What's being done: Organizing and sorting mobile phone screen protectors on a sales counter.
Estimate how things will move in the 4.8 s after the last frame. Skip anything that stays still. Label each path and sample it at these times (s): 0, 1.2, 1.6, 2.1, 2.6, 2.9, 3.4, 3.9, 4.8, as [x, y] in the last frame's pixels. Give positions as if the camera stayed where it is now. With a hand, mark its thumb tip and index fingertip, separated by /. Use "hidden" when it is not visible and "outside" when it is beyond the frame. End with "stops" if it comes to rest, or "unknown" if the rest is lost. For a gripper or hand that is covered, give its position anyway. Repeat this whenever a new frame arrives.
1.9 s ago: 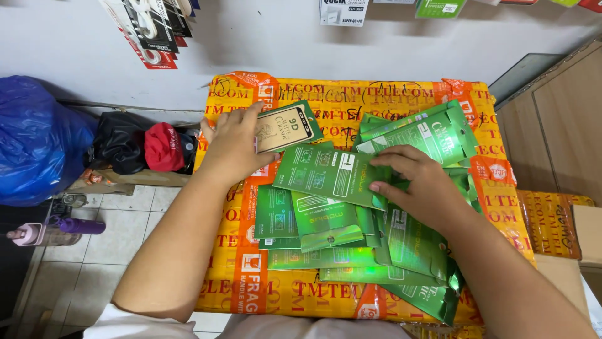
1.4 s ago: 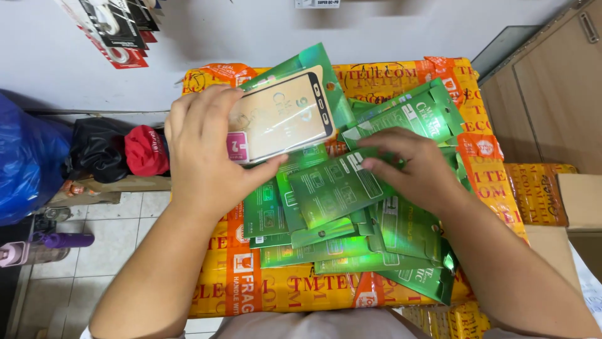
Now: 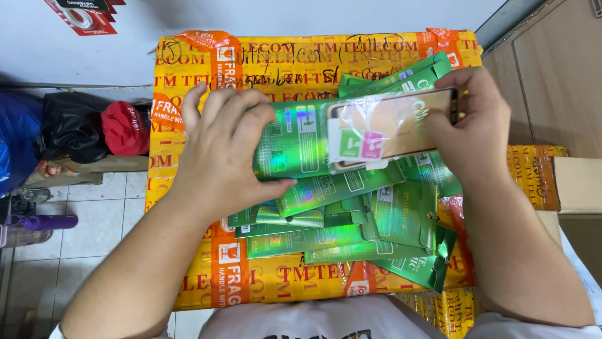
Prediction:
beige-backed screen protector: [393, 127] [412, 120] [400, 123] [408, 121] [374, 136] [360, 132] hidden hidden hidden
green Mobius package bunch: [287, 139] [290, 126] [289, 125] [292, 129] [305, 141] [300, 135] [311, 143] [320, 147] [322, 157]
left hand: [288, 184]/[274, 115] [278, 171]/[253, 108] [278, 170]/[256, 107] [283, 171]/[258, 117] [293, 183]/[274, 121] [291, 177]/[266, 112] [299, 184]/[279, 121] [303, 192]/[291, 128] [313, 201]/[299, 150]
right hand: [434, 109]/[443, 90] [466, 110]/[463, 96] [440, 109]/[445, 98] [448, 106]/[448, 93] [413, 116]/[418, 84] [402, 120]/[407, 118] [373, 141]/[393, 103] [369, 155]/[384, 95] [362, 156]/[374, 117]

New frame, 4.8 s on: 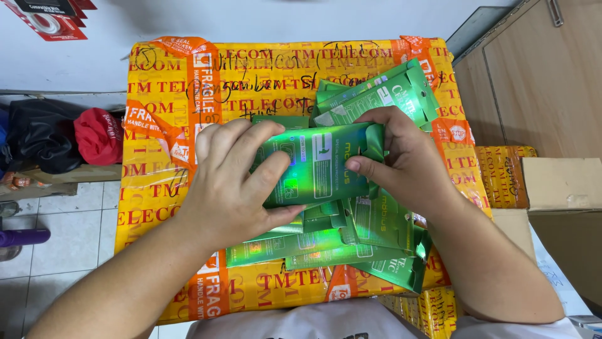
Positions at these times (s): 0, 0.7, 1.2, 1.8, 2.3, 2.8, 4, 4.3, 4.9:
green Mobius package bunch: [310, 165] [312, 167] [311, 167] [314, 153] [311, 172] [300, 129] [254, 137] [271, 150] [238, 121]
green holographic Mobius package: hidden hidden hidden hidden hidden hidden [279, 244] [279, 244] [263, 235]
left hand: [302, 208]/[286, 160] [303, 209]/[285, 153] [306, 213]/[285, 153] [302, 200]/[280, 126] [302, 215]/[298, 141] [287, 187]/[269, 120] [220, 141]/[276, 119] [249, 192]/[307, 150] [224, 140]/[276, 121]
right hand: [350, 163]/[360, 124] [350, 156]/[357, 126] [353, 146]/[359, 129] [368, 135]/[373, 94] [344, 161]/[354, 129] [370, 118]/[369, 101] [376, 135]/[396, 109] [342, 137]/[362, 119] [329, 256]/[286, 235]

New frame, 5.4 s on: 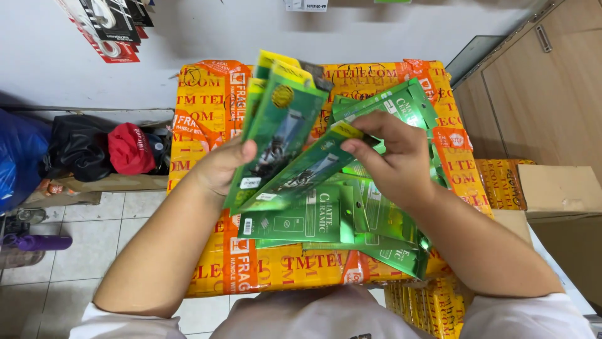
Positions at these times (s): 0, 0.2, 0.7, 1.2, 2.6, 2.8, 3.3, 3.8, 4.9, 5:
green Mobius package bunch: [277, 127] [290, 135] [265, 132] [277, 149] [266, 136] [266, 137] [282, 137] [255, 135] [278, 145] [279, 145]
green holographic Mobius package: [299, 171] [293, 164] [264, 137] hidden hidden hidden hidden hidden hidden hidden
green Mobius ceramic package: hidden hidden [286, 211] [281, 168] [267, 144] [266, 146] hidden hidden hidden hidden
green and white Matte Ceramic package: [296, 217] [296, 217] [296, 217] [296, 217] [287, 223] [273, 211] [270, 189] [262, 151] hidden hidden
green holographic Mobius package: [300, 227] [300, 227] [300, 227] [300, 227] [300, 227] [300, 227] [300, 227] [305, 219] [279, 169] [282, 169]
left hand: [247, 141]/[302, 133] [271, 169]/[318, 153] [247, 146]/[293, 125] [261, 184]/[316, 160] [246, 148]/[294, 127] [248, 150]/[292, 130] [237, 156]/[313, 152] [241, 156]/[292, 120] [255, 179]/[318, 146] [253, 178]/[315, 144]
right hand: [347, 144]/[353, 131] [332, 129]/[345, 112] [303, 200]/[316, 154] [316, 146]/[344, 85] [341, 239]/[304, 210] [337, 224]/[307, 208] [322, 150]/[326, 97] [345, 251]/[319, 208] [344, 111]/[351, 86] [341, 122]/[346, 79]

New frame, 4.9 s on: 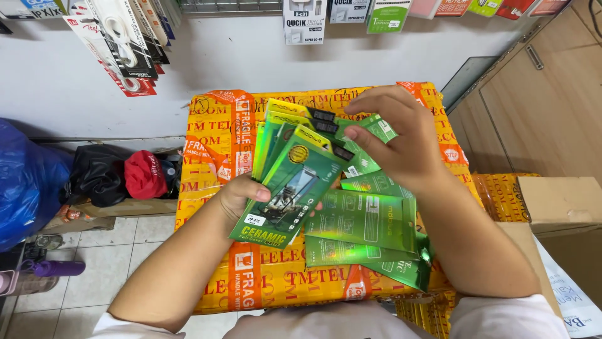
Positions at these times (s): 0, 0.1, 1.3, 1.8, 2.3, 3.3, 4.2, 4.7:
green Mobius package bunch: [287, 165] [288, 165] [290, 140] [287, 142] [288, 149] [314, 145] [290, 149] [292, 145]
green and white Matte Ceramic package: [369, 146] [369, 146] [369, 146] [372, 122] [348, 127] [324, 142] hidden hidden
left hand: [266, 196]/[324, 166] [263, 195]/[322, 164] [279, 152]/[263, 120] [275, 153]/[260, 124] [275, 161]/[272, 128] [285, 172]/[280, 164] [287, 173]/[242, 120] [284, 167]/[253, 114]
right hand: [347, 134]/[353, 111] [345, 143]/[348, 105] [362, 123]/[374, 89] [393, 113]/[414, 73] [370, 118]/[365, 86] [388, 93]/[358, 91] [300, 177]/[321, 93] [304, 176]/[327, 94]

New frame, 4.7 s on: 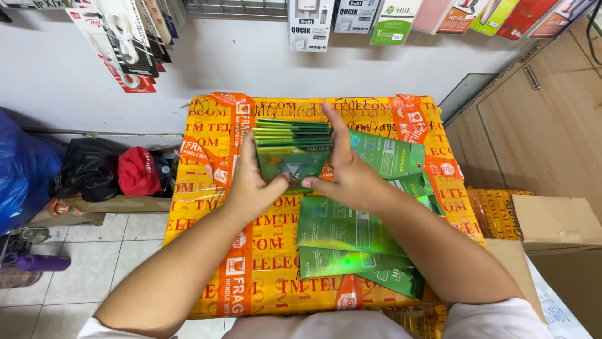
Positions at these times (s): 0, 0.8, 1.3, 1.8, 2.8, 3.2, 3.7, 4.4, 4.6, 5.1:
green Mobius package bunch: [293, 153] [283, 155] [287, 165] [295, 159] [288, 157] [293, 157] [293, 157] [294, 156] [297, 159] [306, 167]
green holographic Mobius package: [381, 155] [364, 141] [344, 111] [300, 136] hidden hidden hidden hidden hidden hidden
green holographic Mobius package: [352, 226] [352, 226] [352, 226] [352, 226] [352, 226] [346, 224] [365, 211] [371, 219] [423, 152] [324, 136]
green holographic Mobius package: [353, 261] [353, 261] [353, 261] [353, 261] [353, 261] [353, 261] [353, 261] [371, 222] [423, 157] [327, 139]
left hand: [284, 174]/[256, 121] [277, 170]/[264, 135] [276, 178]/[271, 140] [285, 179]/[263, 141] [295, 178]/[273, 138] [300, 178]/[278, 138] [301, 179]/[279, 140] [302, 177]/[278, 138] [303, 181]/[279, 143] [308, 189]/[282, 141]
right hand: [304, 184]/[329, 103] [380, 166]/[389, 134] [384, 114]/[365, 106] [339, 137]/[334, 154] [380, 206]/[372, 148] [380, 241]/[378, 175] [398, 223]/[397, 181] [422, 231]/[401, 207] [456, 175]/[456, 154] [323, 146]/[328, 120]

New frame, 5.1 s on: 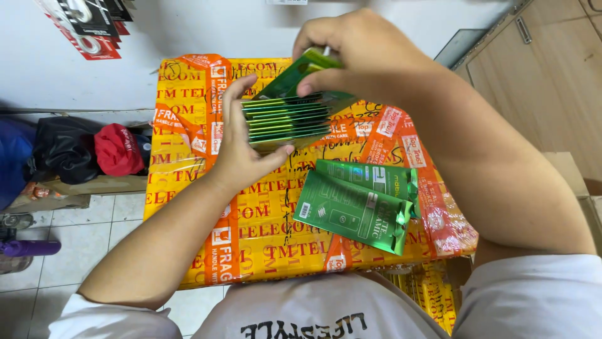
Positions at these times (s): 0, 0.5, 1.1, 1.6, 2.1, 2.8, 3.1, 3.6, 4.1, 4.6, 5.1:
green Mobius package bunch: [286, 121] [281, 111] [284, 114] [311, 152] [306, 149] [225, 160] [198, 217] [208, 271] [216, 305] [110, 330] outside
green holographic Mobius package: [301, 80] [284, 87] hidden hidden hidden hidden hidden hidden hidden hidden hidden
green holographic Mobius package: [306, 85] [284, 90] hidden hidden hidden hidden hidden hidden hidden hidden hidden
green and white Matte Ceramic package: [352, 212] [352, 212] [352, 212] [340, 219] [354, 241] [269, 183] [226, 224] [206, 268] [202, 304] [108, 317] outside
green holographic Mobius package: [367, 179] [367, 179] [367, 179] [368, 183] [364, 197] [325, 222] [278, 256] [244, 284] [241, 311] outside outside
left hand: [290, 145]/[256, 90] [285, 141]/[252, 88] [284, 136]/[265, 101] [295, 166]/[301, 145] [300, 164]/[300, 138] [244, 175]/[235, 112] [221, 239]/[201, 158] [217, 268]/[211, 214] [218, 297]/[213, 250] [124, 309]/[93, 262] outside
right hand: [302, 94]/[307, 62] outside/[287, 45] [352, 133]/[343, 98] [387, 275]/[349, 194] [412, 251]/[365, 216] [312, 185]/[340, 152] [258, 214]/[277, 191] [177, 126]/[220, 151] [216, 216]/[217, 211] [144, 297]/[120, 263] [40, 295]/[6, 207]

